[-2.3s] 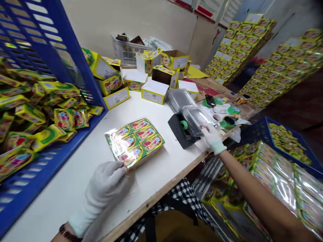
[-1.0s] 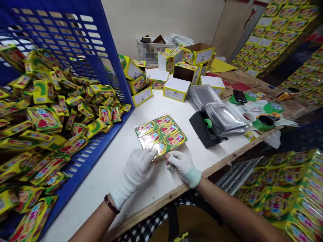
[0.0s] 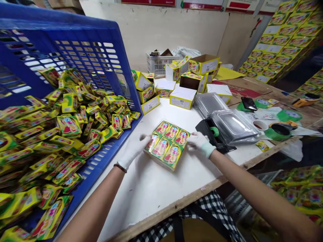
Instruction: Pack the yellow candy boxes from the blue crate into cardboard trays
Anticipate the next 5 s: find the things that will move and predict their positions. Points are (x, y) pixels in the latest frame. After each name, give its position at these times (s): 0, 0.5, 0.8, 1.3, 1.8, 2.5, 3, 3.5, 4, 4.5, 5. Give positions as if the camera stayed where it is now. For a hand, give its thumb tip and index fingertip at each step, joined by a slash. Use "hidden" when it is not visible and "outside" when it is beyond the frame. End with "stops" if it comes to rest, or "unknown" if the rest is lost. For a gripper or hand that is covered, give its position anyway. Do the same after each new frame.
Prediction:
filled candy tray with clear lid: (167, 144) (173, 147) (172, 146) (175, 145) (174, 144) (175, 146) (174, 146) (181, 150) (182, 149) (184, 145) (186, 141)
left hand: (152, 137)/(150, 141) (158, 162)/(159, 160) (164, 169)/(166, 171) (163, 168)/(166, 168) (164, 168)/(166, 168) (163, 169)/(175, 165) (173, 168)/(171, 168) (166, 151)/(162, 154) (164, 154)/(159, 156) (179, 164)/(180, 162) (184, 159)/(187, 160)
right hand: (185, 138)/(186, 133) (170, 162)/(164, 151) (196, 152)/(190, 147) (231, 142)/(229, 143) (233, 151)/(233, 155) (176, 168)/(176, 172) (190, 166)/(188, 167) (187, 134)/(184, 128) (171, 175)/(166, 160) (195, 174)/(185, 169) (235, 139)/(230, 143)

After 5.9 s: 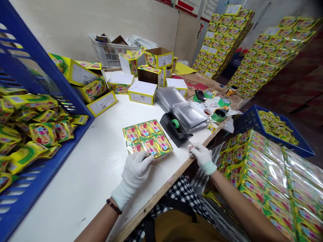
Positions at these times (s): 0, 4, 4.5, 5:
open yellow cardboard tray: (142, 92) (129, 128) (123, 163) (132, 170)
left hand: (150, 159)/(152, 158) (103, 174)/(102, 167) outside (56, 112)/(50, 111)
right hand: (189, 146)/(189, 148) (110, 135)/(113, 128) (93, 161)/(70, 155) outside

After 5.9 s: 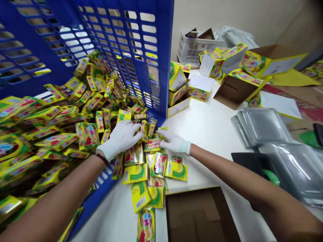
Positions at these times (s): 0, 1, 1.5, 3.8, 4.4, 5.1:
yellow candy box: hidden (195, 238) (180, 231) (189, 239) stops
yellow candy box: (158, 165) (160, 201) (161, 233) (186, 221) stops
yellow candy box: hidden hidden hidden (182, 214) (174, 201) (180, 205)
yellow candy box: hidden hidden hidden hidden (142, 219) (180, 239)
right hand: (164, 145)/(160, 135) (210, 238)/(194, 207) outside/(185, 230) (190, 225)/(178, 205) (179, 199)/(174, 191) (188, 223)/(174, 201)

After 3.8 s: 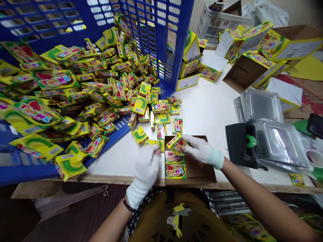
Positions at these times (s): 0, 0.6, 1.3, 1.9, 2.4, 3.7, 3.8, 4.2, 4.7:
yellow candy box: hidden (149, 142) (173, 141) (198, 170) stops
yellow candy box: hidden (156, 167) (156, 167) (157, 164) (167, 157) (199, 159) stops
yellow candy box: (161, 131) (161, 131) (161, 131) (161, 131) (161, 131) (159, 134) (158, 136) (196, 146) (191, 145)
left hand: (160, 151)/(162, 147) (148, 144)/(147, 139) (173, 139)/(174, 135) (156, 170)/(153, 151) (162, 154)/(157, 148) (161, 141)/(156, 132) (160, 145)/(156, 132) (193, 163)/(193, 154) (196, 189)/(192, 182)
right hand: (180, 146)/(174, 139) (175, 143)/(172, 139) (180, 141)/(172, 135) (199, 170)/(192, 166) (189, 159)/(187, 154) (195, 154)/(193, 152) unknown

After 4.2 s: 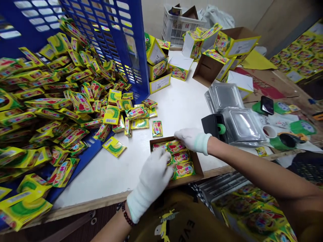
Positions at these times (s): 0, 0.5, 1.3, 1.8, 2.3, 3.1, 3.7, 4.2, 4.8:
stack of yellow candy boxes: (157, 128) (157, 128) (154, 129) (153, 129) (157, 117) (161, 115) (162, 123) (158, 117) (158, 114)
left hand: (173, 165)/(172, 155) (181, 190)/(177, 183) (156, 137)/(151, 124) (153, 138)/(150, 126) (153, 118)/(153, 118) (154, 125)/(143, 108) (128, 130)/(124, 123) (141, 124)/(144, 126) (149, 117)/(154, 119)
right hand: (178, 142)/(176, 140) (176, 146)/(175, 142) (177, 151)/(172, 145) (178, 156)/(172, 145) (159, 124)/(157, 119) unknown

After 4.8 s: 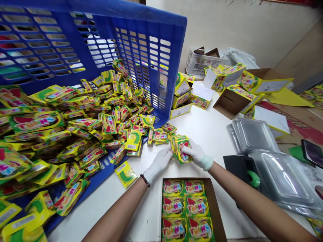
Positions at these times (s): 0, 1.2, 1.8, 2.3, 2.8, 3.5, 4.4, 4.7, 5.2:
stack of yellow candy boxes: (181, 149) (181, 240) outside outside hidden hidden hidden hidden hidden
stack of yellow candy boxes: (126, 174) (126, 174) (128, 176) (159, 163) (164, 146) (169, 153) (165, 157) (166, 155) (170, 157)
left hand: (171, 149)/(174, 150) (149, 205)/(161, 189) (139, 187)/(133, 175) (151, 161)/(156, 157) (161, 142)/(164, 141) (149, 153)/(148, 142) (155, 146)/(158, 147) (157, 145)/(158, 142) (162, 149)/(166, 148)
right hand: (180, 148)/(180, 141) outside/(178, 219) (176, 238)/(172, 224) (161, 165)/(154, 154) (168, 152)/(165, 147) (168, 156)/(167, 149) (168, 165)/(162, 152) (170, 164)/(165, 147) (171, 165)/(166, 147)

